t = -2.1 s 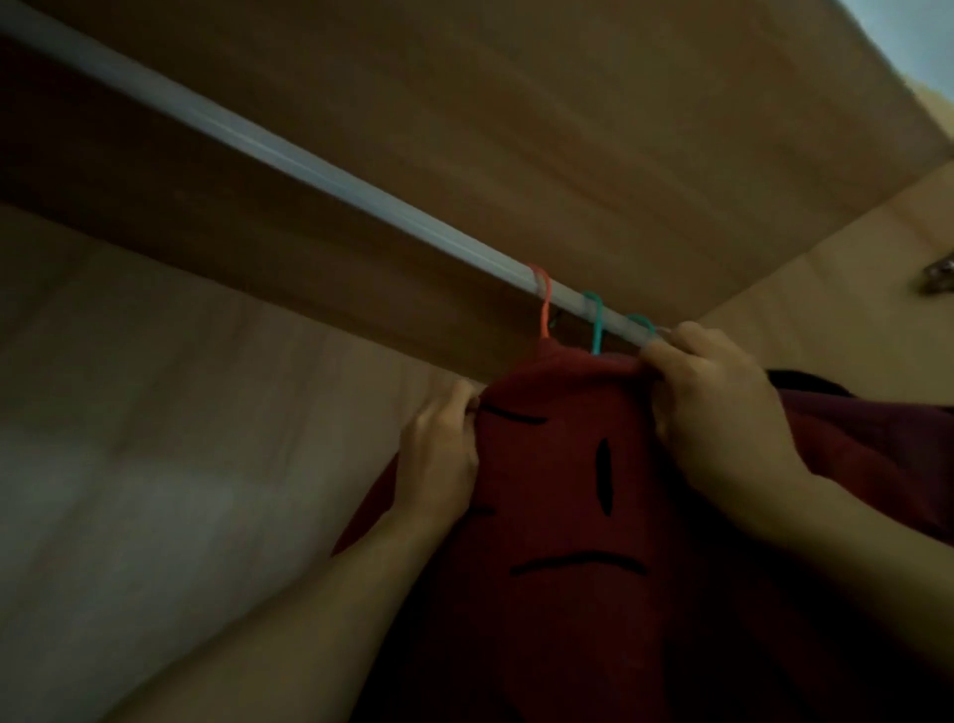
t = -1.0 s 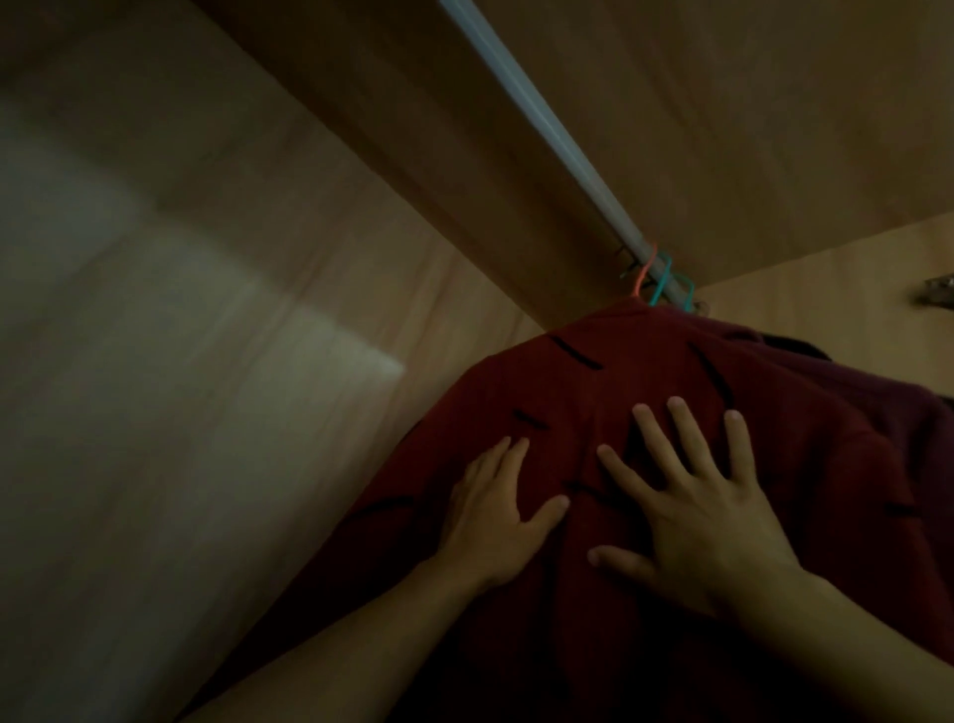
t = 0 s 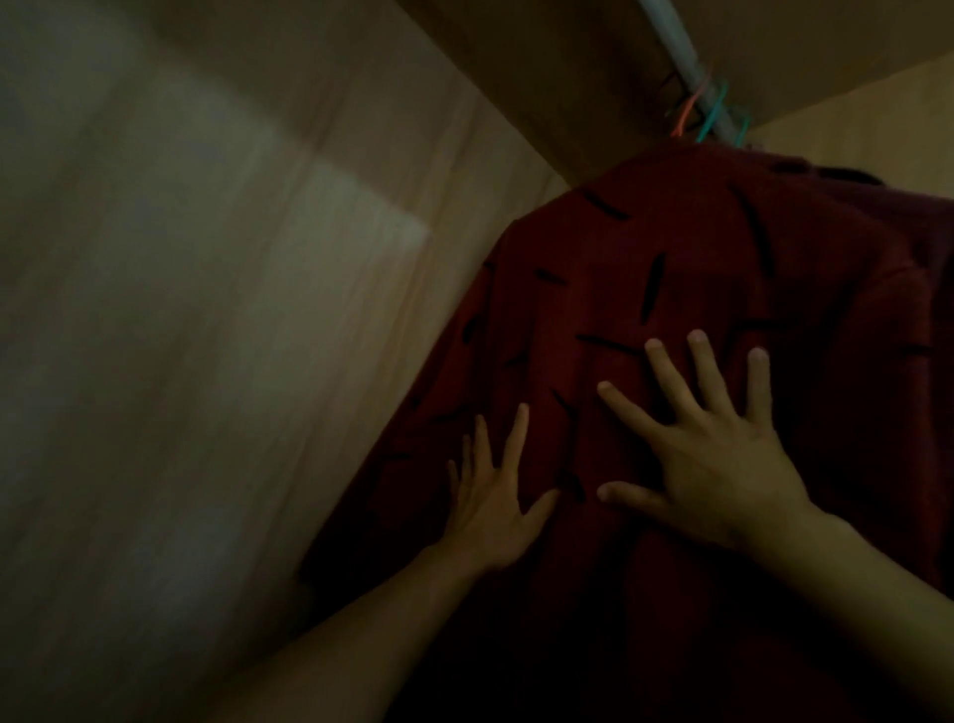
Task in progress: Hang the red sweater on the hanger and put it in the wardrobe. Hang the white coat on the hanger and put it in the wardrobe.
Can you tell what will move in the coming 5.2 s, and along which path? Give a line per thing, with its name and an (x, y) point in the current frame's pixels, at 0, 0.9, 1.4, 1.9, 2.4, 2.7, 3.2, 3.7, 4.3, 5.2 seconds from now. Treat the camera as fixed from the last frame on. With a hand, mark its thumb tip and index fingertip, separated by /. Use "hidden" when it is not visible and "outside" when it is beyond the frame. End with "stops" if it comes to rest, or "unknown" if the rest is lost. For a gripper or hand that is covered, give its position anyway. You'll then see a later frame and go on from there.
red sweater with black dashes on orange hanger: (604, 455) (621, 510) (621, 510) (621, 510) (621, 510) (621, 510) hidden hidden hidden hidden
left hand: (561, 486)/(522, 405) (478, 680)/(479, 562) outside/(422, 652) unknown
right hand: (597, 484)/(618, 391) outside/(603, 656) outside unknown

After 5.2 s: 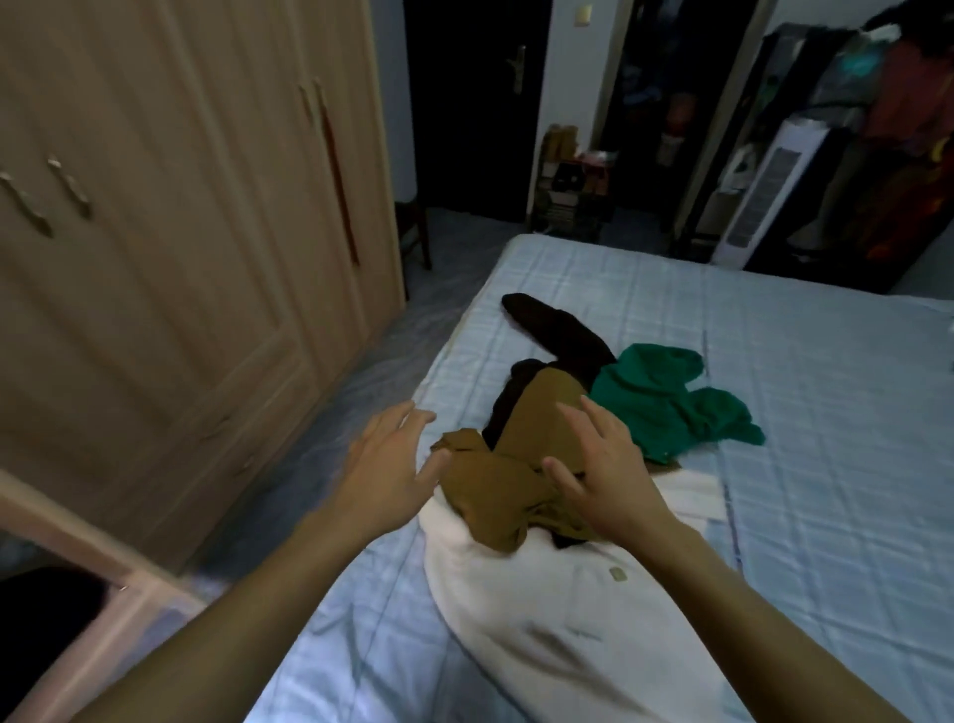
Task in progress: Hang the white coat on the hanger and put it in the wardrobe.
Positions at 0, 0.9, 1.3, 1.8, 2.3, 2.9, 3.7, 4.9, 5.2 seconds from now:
white fluffy coat on purple hanger: (574, 619) (574, 619) (574, 619) (574, 619) (505, 618) (522, 574) (478, 519) (538, 448) (471, 446)
black pants: (559, 346) (559, 346) (559, 346) (559, 346) (559, 346) (559, 346) (602, 412) (730, 501) (699, 509)
olive-brown garment: (522, 470) (522, 470) (522, 470) (522, 470) (522, 470) (552, 459) (640, 535) hidden hidden
left hand: (450, 449)/(431, 415) (407, 475)/(392, 460) (427, 495)/(413, 485) (438, 503)/(416, 486) (435, 502)/(435, 496) (458, 457)/(451, 435) (494, 394)/(492, 355) (544, 183)/(536, 116) (423, 195)/(414, 132)
right hand: (545, 456)/(560, 400) (454, 467)/(450, 440) (429, 481)/(423, 467) (434, 499)/(423, 478) (422, 491)/(415, 465) (459, 450)/(454, 426) (526, 354)/(527, 352) (848, 277)/(832, 179) (755, 301)/(770, 283)

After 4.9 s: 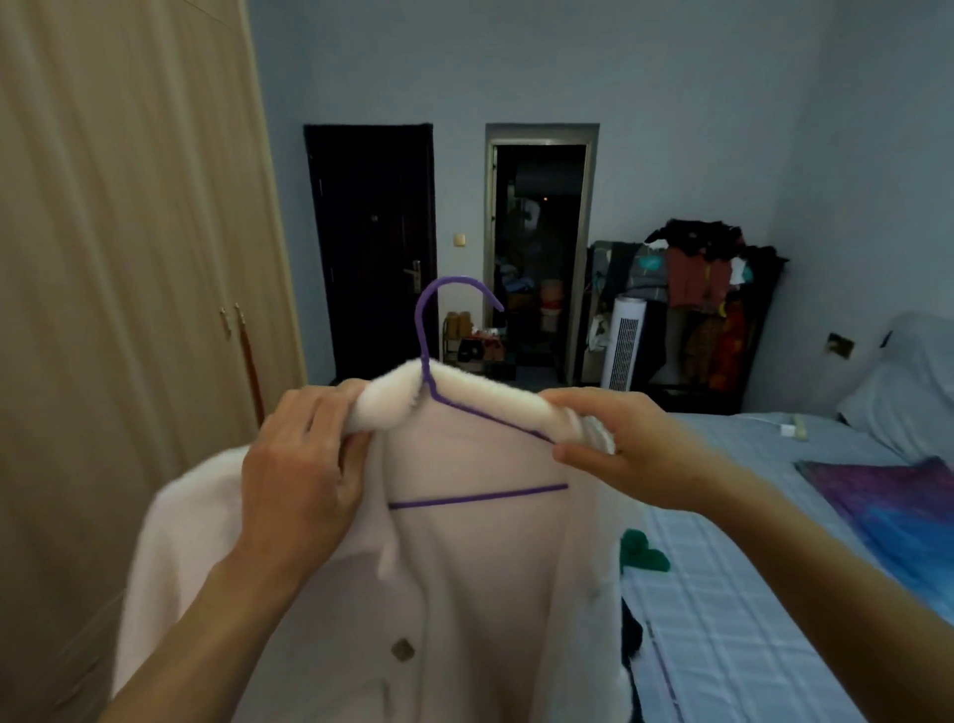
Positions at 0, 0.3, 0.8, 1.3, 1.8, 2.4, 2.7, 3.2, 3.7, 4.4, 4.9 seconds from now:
white fluffy coat on purple hanger: (410, 611) (341, 630) (302, 656) (295, 666) (202, 707) outside outside outside hidden hidden hidden
black pants: (630, 634) (610, 648) (617, 638) (604, 627) (591, 616) (605, 634) (597, 640) (523, 588) (451, 501) hidden hidden
left hand: (363, 424)/(356, 388) (285, 444)/(281, 405) (264, 462)/(271, 429) (195, 476)/(197, 433) (121, 498)/(133, 444) outside outside outside unknown
right hand: (551, 449)/(534, 395) (516, 469)/(524, 455) (341, 447)/(343, 459) (399, 438)/(390, 363) (359, 504)/(318, 456) (119, 563)/(105, 502) (96, 561)/(70, 500) (33, 550)/outside outside unknown

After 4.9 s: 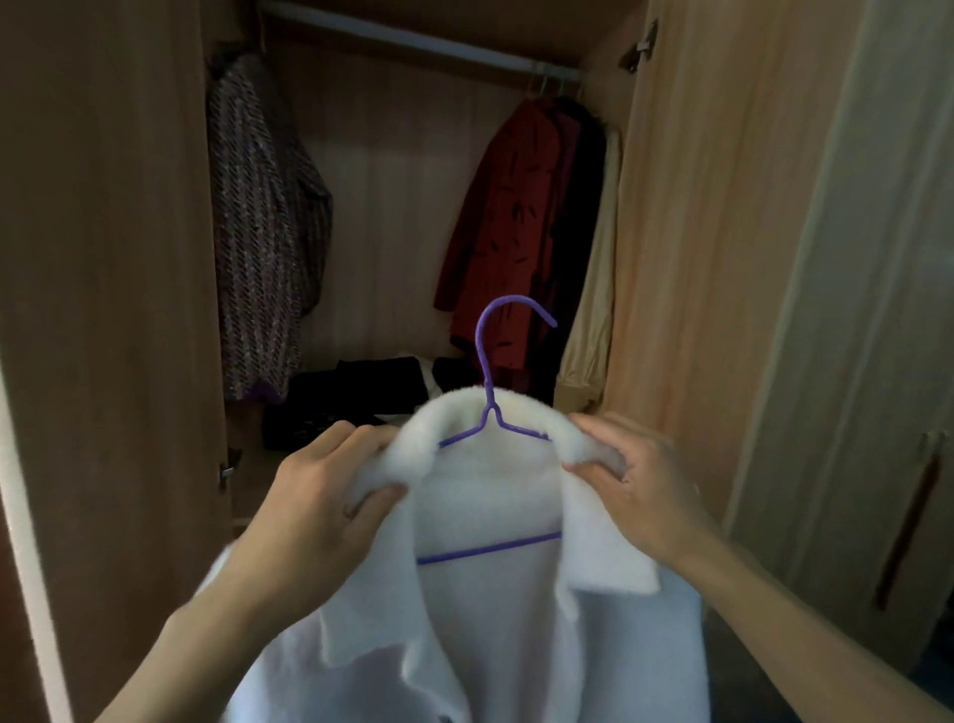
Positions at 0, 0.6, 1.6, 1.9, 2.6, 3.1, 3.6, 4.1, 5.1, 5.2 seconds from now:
white fluffy coat on purple hanger: (477, 619) (479, 465) (448, 458) (466, 475) (457, 483) (423, 444) (413, 397) (445, 306) (441, 214) (443, 214)
left hand: (403, 488)/(411, 444) (443, 387)/(452, 366) (437, 403)/(425, 363) (431, 399)/(437, 386) (421, 395)/(432, 391) (389, 358)/(390, 330) (379, 325)/(384, 297) (407, 223)/(398, 199) (409, 144)/(403, 127) (405, 144)/(404, 128)
right hand: (570, 465)/(560, 419) (527, 378)/(518, 349) (417, 394)/(434, 385) (479, 414)/(469, 393) (517, 418)/(501, 390) (478, 378)/(485, 349) (469, 321)/(485, 313) (499, 236)/(516, 218) (491, 157)/(482, 137) (489, 153)/(481, 134)

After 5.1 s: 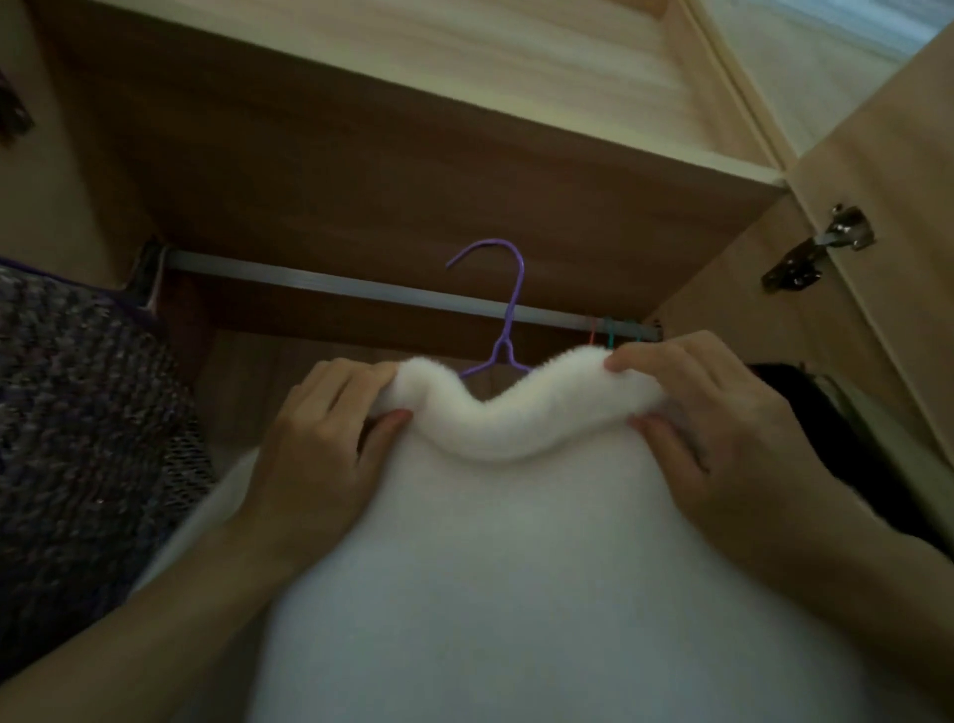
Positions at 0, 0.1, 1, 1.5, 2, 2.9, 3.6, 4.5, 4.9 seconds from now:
white fluffy coat on purple hanger: (499, 604) (503, 597) (566, 489) (614, 512) (685, 543) (676, 604) (696, 582) (709, 588) (666, 612)
left hand: (398, 408)/(386, 375) (389, 415)/(388, 384) (494, 371)/(501, 352) (528, 407)/(533, 388) (609, 412)/(578, 391) (560, 562)/(517, 525) (595, 628)/(557, 580) (610, 689)/(581, 627) (547, 702)/(524, 638)
right hand: (643, 416)/(614, 365) (621, 410)/(592, 368) (609, 352)/(596, 340) (614, 389)/(604, 377) (614, 445)/(604, 385) (613, 585)/(619, 530) (624, 697)/(616, 637) outside outside

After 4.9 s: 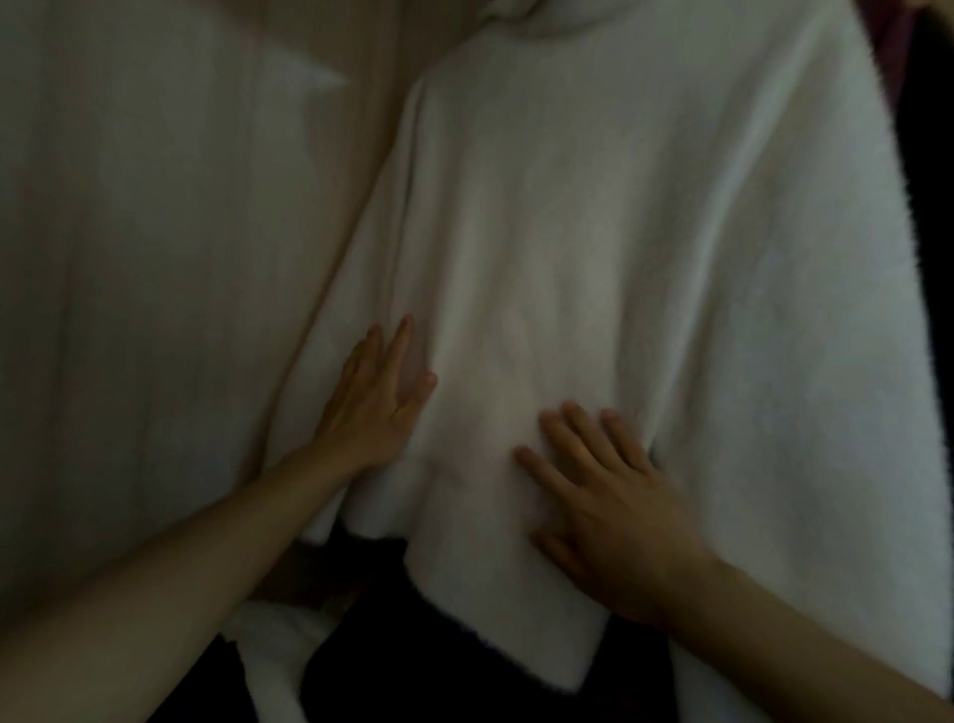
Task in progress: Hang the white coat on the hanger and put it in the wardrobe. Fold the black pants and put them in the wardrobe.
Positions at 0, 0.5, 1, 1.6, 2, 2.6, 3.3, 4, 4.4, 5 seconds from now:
left hand: (430, 378)/(406, 318) (497, 419)/(455, 342) outside unknown
right hand: (539, 536)/(536, 462) (624, 622)/(605, 492) outside unknown

